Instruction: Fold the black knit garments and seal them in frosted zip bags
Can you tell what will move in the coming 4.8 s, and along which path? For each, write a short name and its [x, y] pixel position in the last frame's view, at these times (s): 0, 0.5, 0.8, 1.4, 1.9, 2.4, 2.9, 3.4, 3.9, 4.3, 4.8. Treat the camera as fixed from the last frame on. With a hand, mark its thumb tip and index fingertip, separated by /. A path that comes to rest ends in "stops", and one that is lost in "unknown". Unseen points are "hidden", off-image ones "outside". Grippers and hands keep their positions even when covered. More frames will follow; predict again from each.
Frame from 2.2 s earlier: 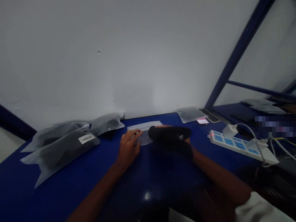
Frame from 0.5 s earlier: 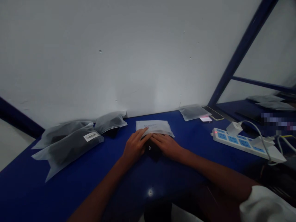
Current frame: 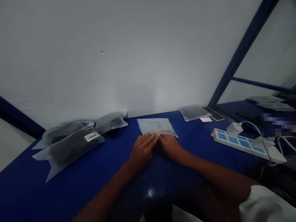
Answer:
black knit garment: [157, 147] [157, 143] [156, 140] [156, 136] [155, 134] [155, 135] [157, 131] [154, 130] [148, 127] [141, 131] [148, 125]
frosted zip bag with logo: [157, 128] [163, 130] [158, 130] [153, 131] [153, 131] [153, 131] [155, 128] [153, 128] [148, 126] [140, 129] [149, 125]
left hand: [150, 143]/[159, 136] [160, 148]/[164, 138] [153, 144]/[155, 134] [146, 143]/[149, 132] [142, 141]/[150, 133] [139, 145]/[146, 139] [147, 143]/[149, 146] [144, 138]/[146, 142] [133, 136]/[137, 134] [151, 142]/[154, 142] [132, 132]/[134, 133]
right hand: [160, 140]/[153, 135] [155, 139]/[153, 134] [157, 145]/[150, 142] [167, 138]/[165, 133] [169, 132]/[166, 132] [170, 134]/[169, 132] [156, 143]/[154, 139] [161, 134]/[164, 138] [164, 132]/[163, 131] [156, 143]/[154, 145] [168, 127]/[166, 125]

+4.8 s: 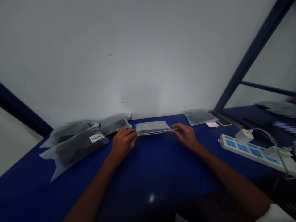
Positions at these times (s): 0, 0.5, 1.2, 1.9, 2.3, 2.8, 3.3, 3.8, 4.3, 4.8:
black knit garment: [153, 128] [153, 132] [152, 141] [172, 157] [165, 162] [167, 162] [161, 157] [164, 151] [165, 152] [161, 147]
frosted zip bag with logo: [154, 128] [153, 130] [148, 137] [157, 127] [156, 124] stops
left hand: [137, 134]/[138, 135] [142, 140]/[141, 138] [148, 141]/[151, 136] [160, 155]/[163, 152] [151, 145]/[144, 138] [149, 162]/[148, 156] [136, 137]/[133, 128] [144, 152]/[142, 142] [143, 148]/[142, 142] [139, 143]/[134, 137]
right hand: [174, 130]/[172, 128] [172, 134]/[170, 134] [164, 147]/[165, 149] [178, 131]/[175, 131] [174, 129]/[172, 124] [165, 154]/[163, 142] [166, 158]/[162, 142] [170, 144]/[171, 135] [189, 154]/[188, 149] [180, 133]/[182, 134]

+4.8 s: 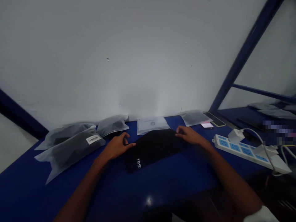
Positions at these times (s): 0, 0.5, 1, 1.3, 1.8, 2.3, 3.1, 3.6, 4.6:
black knit garment: [157, 148] [157, 147] [163, 143] [157, 144] [156, 142] [151, 142] [148, 142] [149, 145] [154, 148]
left hand: [135, 144]/[131, 138] [134, 134]/[138, 126] [168, 167]/[160, 143] [150, 152]/[152, 147] [157, 161]/[161, 149] [148, 162]/[162, 152] [144, 159]/[157, 151] [144, 144]/[144, 144] [149, 143]/[147, 146]
right hand: [176, 134]/[177, 135] [179, 146]/[171, 133] [172, 143]/[166, 128] [166, 147]/[160, 133] [168, 140]/[164, 129] [159, 153]/[153, 137] [158, 153]/[148, 148] [157, 152]/[146, 151] [160, 136]/[157, 129]

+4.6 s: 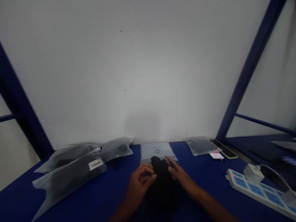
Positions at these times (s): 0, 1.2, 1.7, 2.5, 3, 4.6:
black knit garment: [161, 182] [182, 152] [192, 174] [156, 183] [165, 178] hidden
frosted zip bag with logo: [157, 152] [152, 160] [151, 160] [156, 154] [161, 158] [163, 165]
left hand: [156, 175]/[154, 178] [149, 176]/[151, 178] [142, 175]/[153, 168] [147, 169]/[151, 157] [150, 178]/[165, 166] [157, 181]/[161, 172]
right hand: [168, 167]/[164, 157] [181, 158]/[179, 150] [182, 167]/[178, 161] [162, 184]/[150, 172] [169, 171]/[160, 160] [157, 178]/[152, 183]

